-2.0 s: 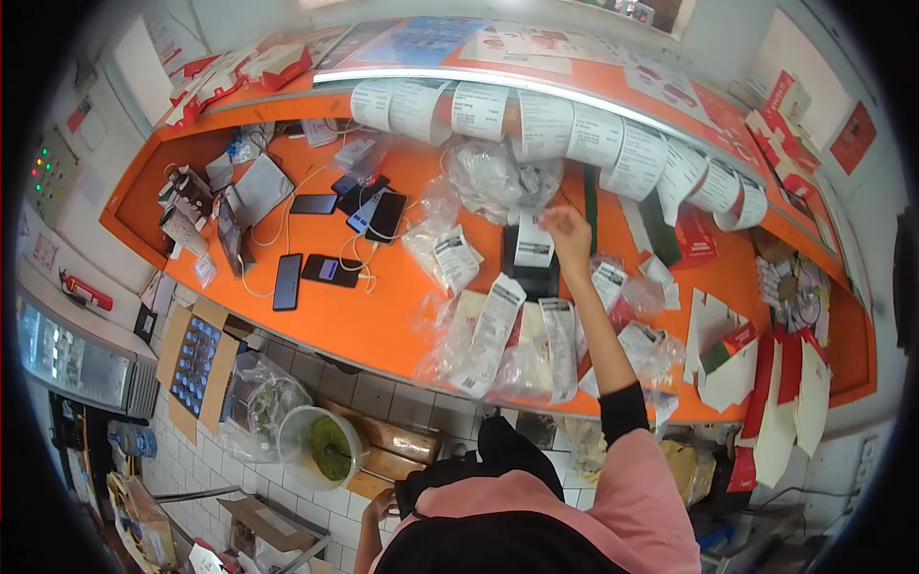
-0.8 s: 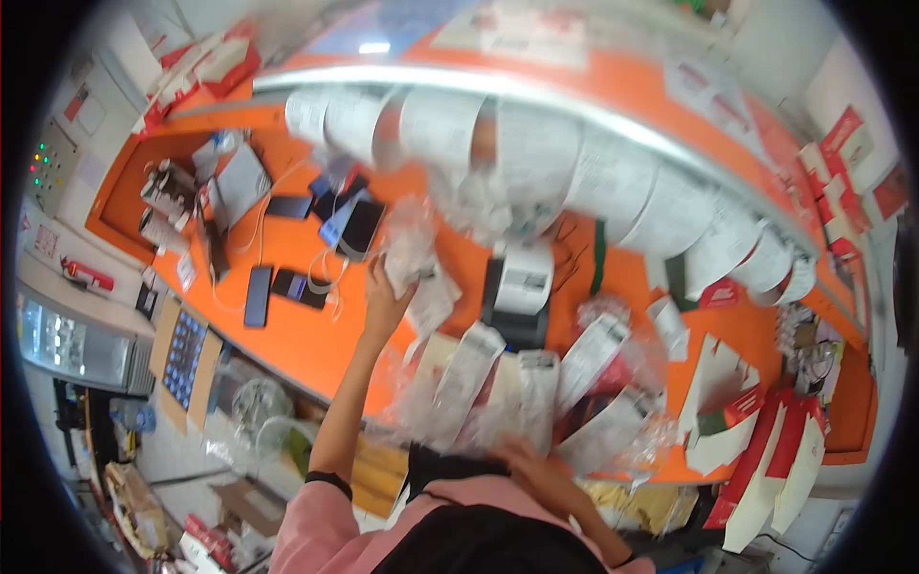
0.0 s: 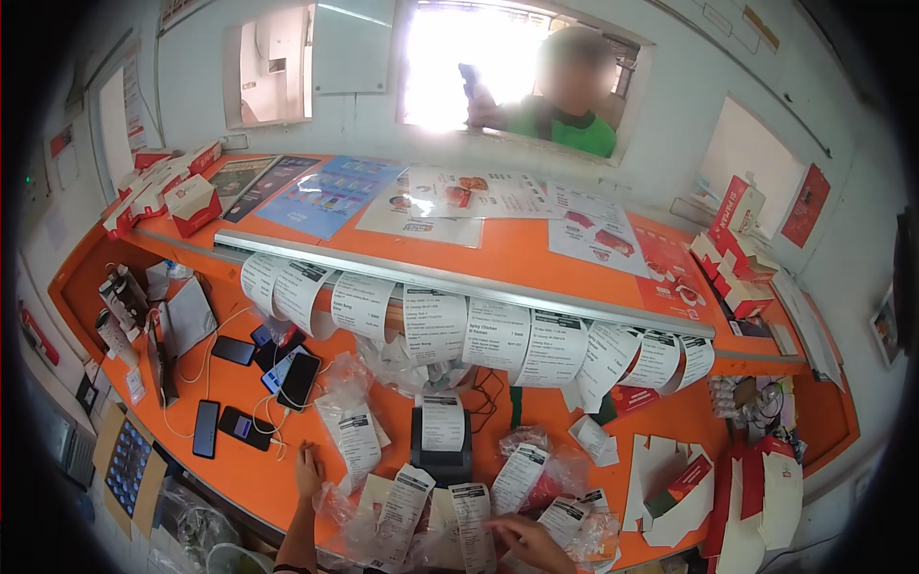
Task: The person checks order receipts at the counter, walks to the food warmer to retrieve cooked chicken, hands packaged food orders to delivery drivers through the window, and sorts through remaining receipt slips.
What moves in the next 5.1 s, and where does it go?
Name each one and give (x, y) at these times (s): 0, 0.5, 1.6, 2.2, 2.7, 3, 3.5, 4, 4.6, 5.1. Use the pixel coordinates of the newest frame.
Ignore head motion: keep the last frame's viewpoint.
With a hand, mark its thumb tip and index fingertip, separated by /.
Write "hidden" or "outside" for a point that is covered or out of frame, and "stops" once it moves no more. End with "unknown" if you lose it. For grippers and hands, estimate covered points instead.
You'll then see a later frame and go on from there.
right hand: (507, 529)/(496, 523) (600, 500)/(603, 495) (587, 502)/(586, 506) (585, 502)/(586, 503) (587, 502)/(586, 503) (587, 501)/(587, 502) (588, 501)/(585, 502) (588, 498)/(589, 500) (579, 468)/(585, 454) (543, 476)/(546, 453)

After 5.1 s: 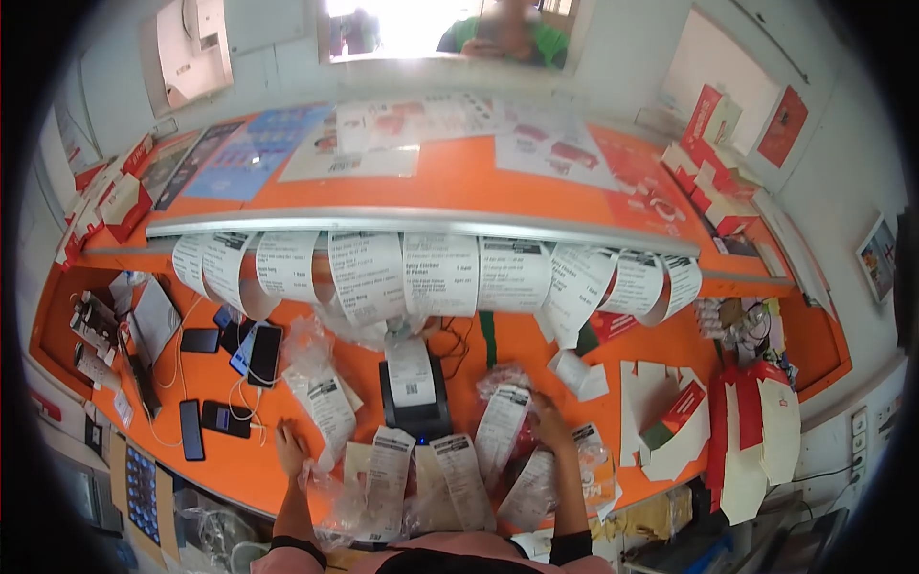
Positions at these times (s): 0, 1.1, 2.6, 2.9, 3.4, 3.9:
left hand: (296, 437)/(289, 421) (299, 439)/(291, 424) (377, 487)/(363, 468) (376, 485)/(362, 464) (375, 486)/(365, 466) (372, 479)/(355, 457)

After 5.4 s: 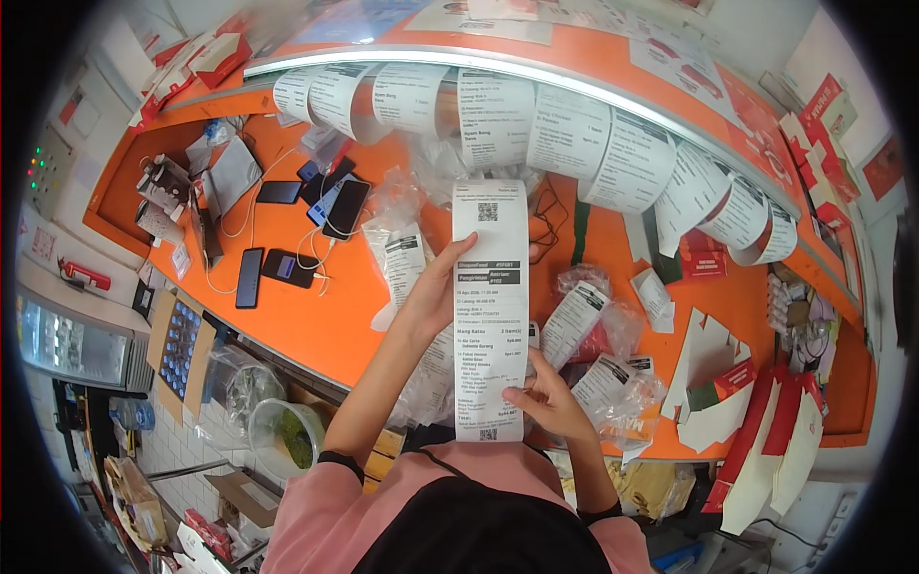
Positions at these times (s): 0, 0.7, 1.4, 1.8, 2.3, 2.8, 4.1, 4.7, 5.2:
long printed order receipt: (490, 316) (378, 354) (352, 379) (342, 377) (344, 357) (379, 290) (587, 252) (464, 413) (457, 401)
plastic bag with red food box and receipt: (589, 321) (589, 321) (589, 321) (591, 331) (625, 330) outside (641, 3) stops
curled torn receipt slip: hidden hidden hidden hidden hidden hidden hidden (589, 373) (556, 380)
left hand: (469, 234)/(504, 230) (279, 277)/(291, 234) (225, 294)/(233, 274) (213, 297)/(217, 267) (224, 284)/(240, 255) (326, 213)/(345, 187) (506, 276)/(503, 256) (511, 362)/(513, 369) (513, 367)/(521, 334)
right hand: (508, 394)/(511, 348) (480, 429)/(474, 412) (465, 436)/(459, 424) (578, 350)/(587, 332) (694, 297)/(688, 285) outside (750, 86)/(737, 17) (546, 435)/(550, 426) (533, 362)/(555, 348)

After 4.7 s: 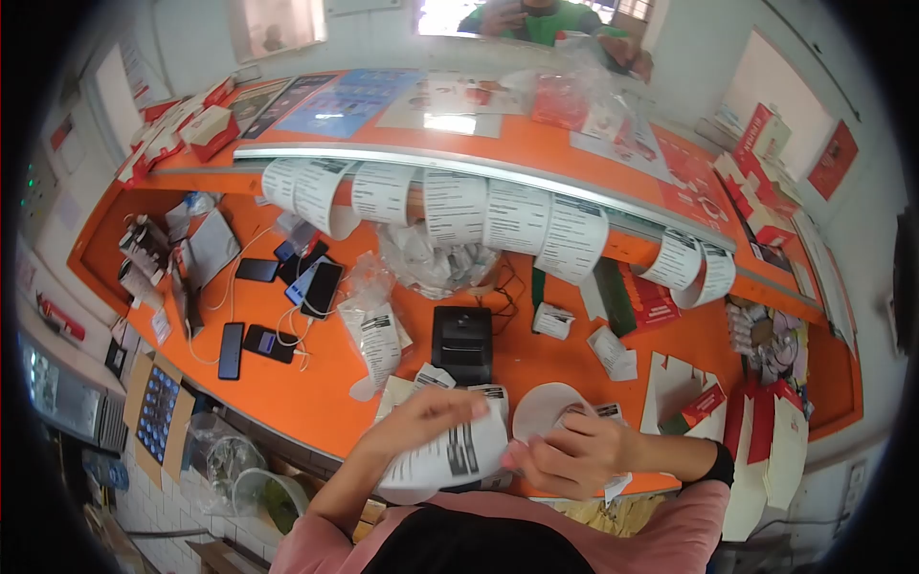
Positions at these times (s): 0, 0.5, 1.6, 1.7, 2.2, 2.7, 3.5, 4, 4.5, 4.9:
long printed order receipt: (448, 452) (441, 445) (341, 447) (342, 447) (357, 440) (364, 428) (481, 405) (480, 448) (459, 433) (399, 343)
curled torn receipt slip: (549, 412) (524, 423) (613, 240) (612, 241) (607, 244) (625, 248) (625, 240) stops
torn receipt slip with QR code: hidden hidden hidden hidden hidden hidden (545, 364) (580, 395) (670, 283) (648, 277)
left hand: (482, 407)/(484, 414) (484, 412)/(488, 386) (331, 395)/(332, 386) (326, 393)/(330, 387) (337, 384)/(345, 384) (343, 375)/(351, 378) (505, 376)/(498, 354) (528, 433)/(526, 422) (437, 380)/(443, 372) (350, 323)/(356, 310)
right hand: (517, 460)/(518, 448) (500, 406)/(516, 393) (634, 234)/(629, 225) (636, 241)/(627, 227) (632, 245)/(623, 217) (622, 261)/(622, 230) (542, 343)/(536, 342) (607, 370)/(602, 353) (676, 233)/(670, 229) (678, 255)/(662, 227)

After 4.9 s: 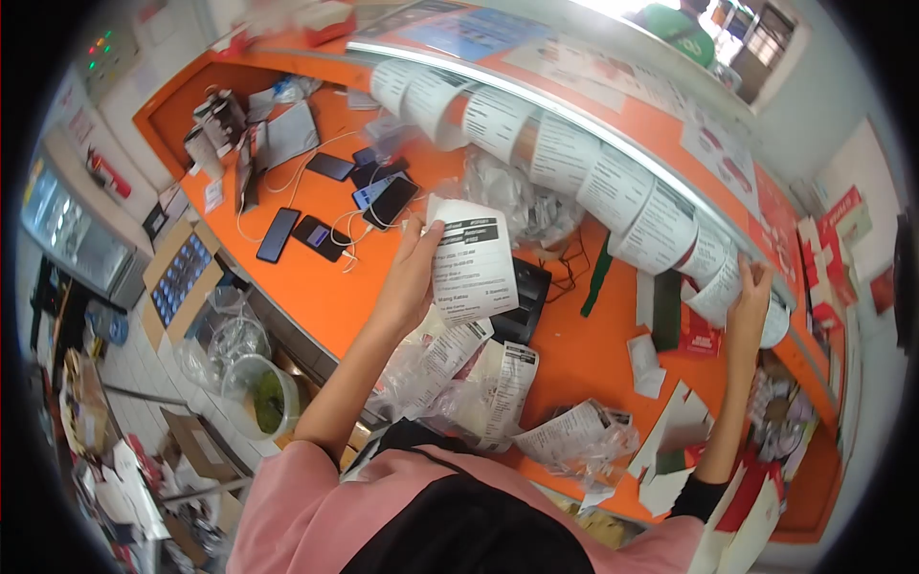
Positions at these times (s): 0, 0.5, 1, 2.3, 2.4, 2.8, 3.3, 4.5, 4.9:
long printed order receipt: (471, 263) (389, 328) outside hidden hidden hidden hidden hidden hidden
torn receipt slip with QR code: (718, 294) (717, 331) hidden hidden hidden hidden hidden hidden hidden
left hand: (429, 224)/(437, 217) (324, 284)/(337, 277) unknown
right hand: (748, 287)/(744, 254) (434, 393)/(435, 344) outside unknown

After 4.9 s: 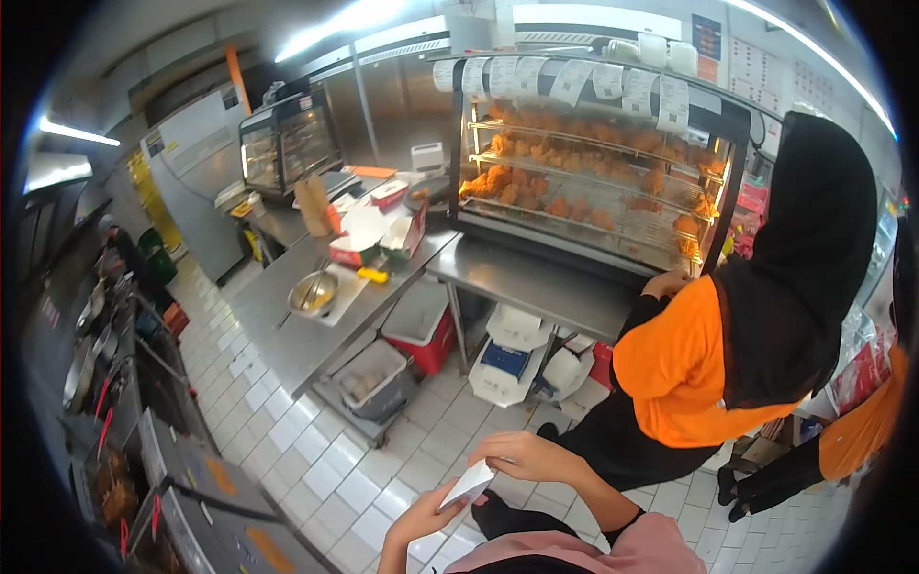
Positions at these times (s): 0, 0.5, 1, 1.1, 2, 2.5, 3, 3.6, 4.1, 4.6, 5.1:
long printed order receipt: (468, 484) (398, 316) (397, 245) (403, 237) (394, 223) (419, 237) (373, 311) (374, 374) (388, 259) (431, 231) (460, 209)
left hand: (470, 502)/(475, 485) (392, 350)/(395, 343) (399, 262)/(409, 266) (403, 251)/(413, 260) (405, 226)/(409, 229) (418, 251)/(427, 248) (371, 335)/(382, 331) (361, 389)/(377, 390) (385, 283)/(395, 296) (428, 232)/(434, 244) (458, 225)/(461, 223)
right hand: (490, 463)/(474, 462) (415, 274)/(407, 269) (405, 218)/(401, 216) (413, 214)/(409, 212) (458, 188)/(455, 184) (423, 230)/(423, 221) (386, 293)/(378, 282) (385, 367)/(375, 354) (393, 230)/(390, 219) (620, 72)/(622, 68) (659, 81)/(659, 80)

